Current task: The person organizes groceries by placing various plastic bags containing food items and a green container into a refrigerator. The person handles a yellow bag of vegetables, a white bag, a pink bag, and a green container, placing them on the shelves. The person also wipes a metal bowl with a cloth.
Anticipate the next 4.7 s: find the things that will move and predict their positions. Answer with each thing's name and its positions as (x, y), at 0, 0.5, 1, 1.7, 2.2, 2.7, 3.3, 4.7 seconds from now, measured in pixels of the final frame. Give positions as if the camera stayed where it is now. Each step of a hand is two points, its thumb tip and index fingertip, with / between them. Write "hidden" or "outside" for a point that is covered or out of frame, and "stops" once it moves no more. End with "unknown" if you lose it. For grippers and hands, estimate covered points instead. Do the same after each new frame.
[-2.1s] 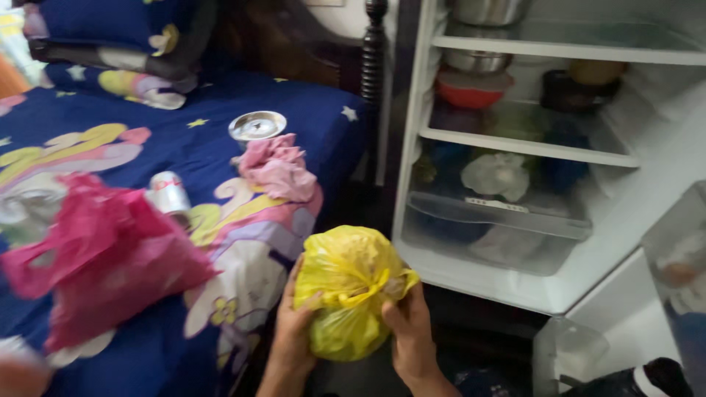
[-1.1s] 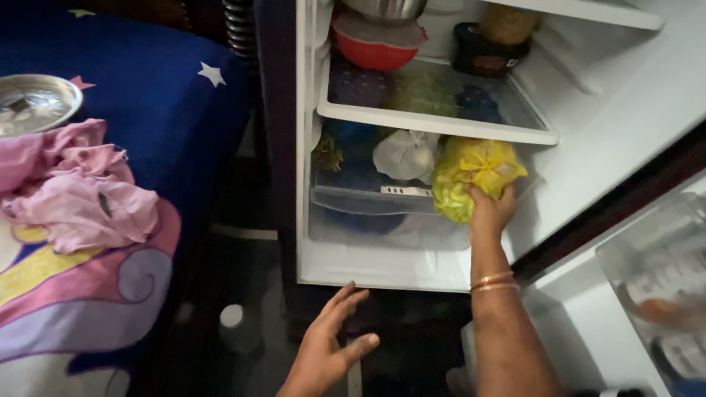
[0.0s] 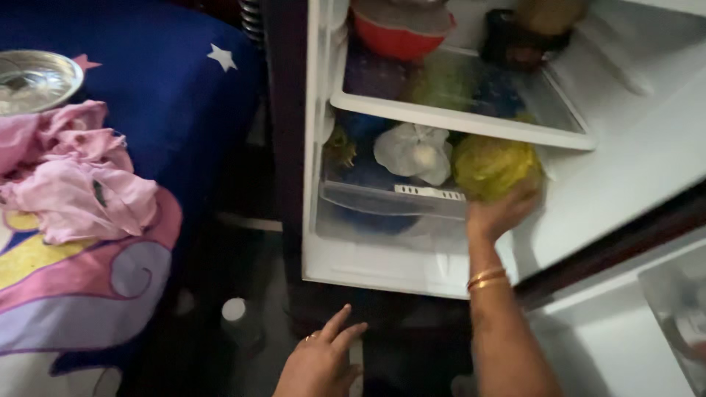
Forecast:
left hand: (358, 377)/(363, 326) (353, 376)/(359, 323) outside outside unknown
right hand: (475, 186)/(528, 177) (459, 170)/(521, 184) (187, 338)/(184, 291) outside outside outside outside outside

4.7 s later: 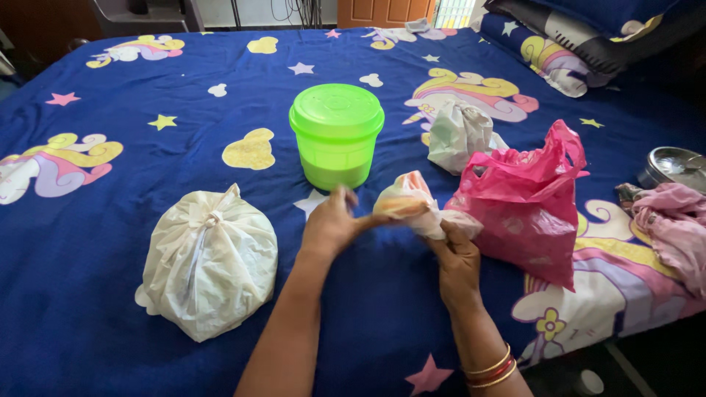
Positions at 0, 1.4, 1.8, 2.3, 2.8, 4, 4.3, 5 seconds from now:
clear plastic bag of carrots: (410, 205) (400, 223) (392, 211) (375, 221) (392, 220) (392, 216) (395, 250) (404, 206)
left hand: (385, 220)/(359, 205) (405, 230)/(392, 190) (383, 236)/(381, 194) (370, 204)/(365, 182) (360, 195)/(364, 174) (361, 181)/(362, 186) (380, 201)/(365, 205) (377, 196)/(406, 193)
right hand: (431, 237)/(430, 220) (433, 223)/(428, 235) (453, 239)/(498, 214) (469, 208)/(470, 203) (414, 218)/(429, 184) (442, 197)/(454, 182) (414, 232)/(413, 183) (415, 204)/(413, 192)

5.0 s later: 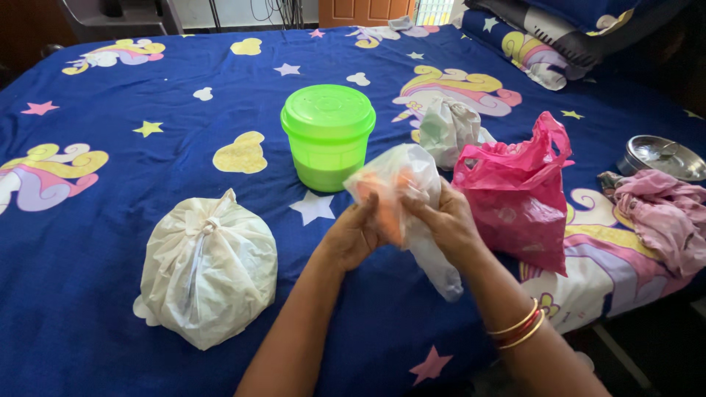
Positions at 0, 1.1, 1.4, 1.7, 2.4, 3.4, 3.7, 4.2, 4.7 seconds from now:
clear plastic bag of carrots: (397, 201) (379, 208) (360, 202) (362, 207) (368, 194) (438, 221) (410, 237) (398, 254) (397, 263)
left hand: (370, 192)/(396, 188) (368, 197)/(350, 170) (362, 200)/(353, 171) (360, 206)/(358, 177) (345, 191)/(311, 159) (396, 248)/(409, 195) (411, 247)/(416, 207) (402, 252)/(420, 225) (402, 262)/(423, 230)
right hand: (408, 198)/(404, 186) (427, 208)/(452, 150) (370, 244)/(380, 195) (380, 254)/(378, 246) (442, 246)/(393, 213) (500, 198)/(476, 186) (482, 219)/(456, 200) (448, 243)/(458, 169) (453, 250)/(448, 221)

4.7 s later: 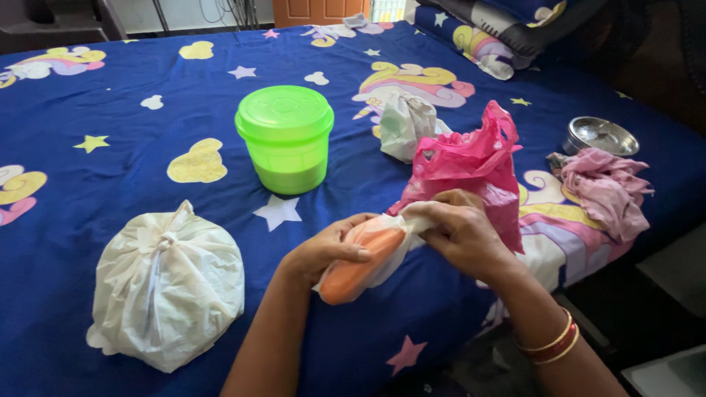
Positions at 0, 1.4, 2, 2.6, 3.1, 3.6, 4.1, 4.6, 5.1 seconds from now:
clear plastic bag of carrots: (366, 257) outside outside outside outside outside outside stops
large knotted white bag: (169, 288) (169, 288) (169, 288) (169, 288) (169, 288) (169, 288) (169, 288) (169, 288) (171, 271)
left hand: (370, 255)/(389, 222) outside outside outside outside outside outside (504, 291)/(499, 261) (82, 250)/(67, 245)
right hand: (419, 239)/(412, 212) outside outside outside outside outside outside (512, 277)/(518, 251) (213, 309)/(230, 253)

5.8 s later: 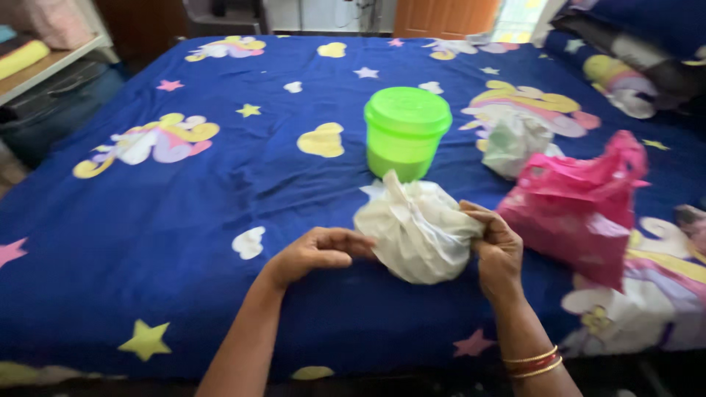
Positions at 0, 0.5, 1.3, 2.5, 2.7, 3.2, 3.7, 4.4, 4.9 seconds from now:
large knotted white bag: (417, 229) (442, 237) (438, 238) (440, 243) (458, 241) (643, 285) outside outside outside
left hand: (345, 254)/(367, 238) (431, 219)/(445, 201) (431, 226)/(438, 208) (415, 227)/(405, 209) (422, 237)/(435, 192) (554, 323)/(549, 229) outside outside outside
right hand: (470, 243)/(467, 215) (480, 251)/(506, 217) (458, 266)/(477, 261) (467, 270)/(502, 215) (479, 274)/(513, 225) (700, 352)/outside outside outside outside

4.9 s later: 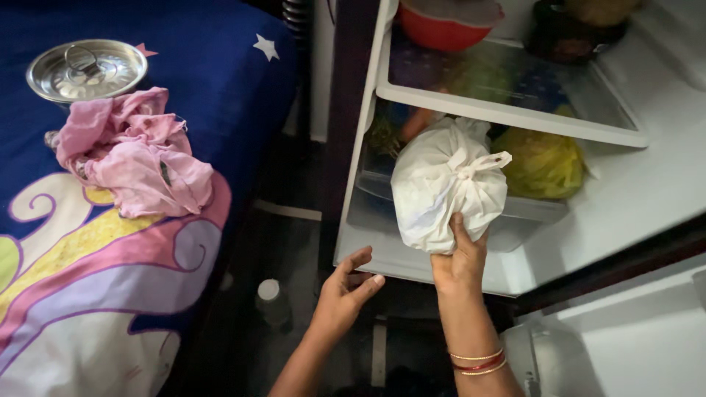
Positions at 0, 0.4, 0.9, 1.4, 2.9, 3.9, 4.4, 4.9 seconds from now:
large knotted white bag: (448, 187) (443, 174) (425, 107) (425, 130) hidden hidden hidden hidden
left hand: (379, 279)/(369, 250) (361, 279)/(352, 253) (366, 288)/(357, 259) (365, 296)/(356, 261) outside outside outside outside
right hand: (456, 214)/(478, 194) (445, 199)/(473, 182) (416, 120)/(465, 112) (396, 162)/(433, 128) outside/(12, 341) outside outside outside

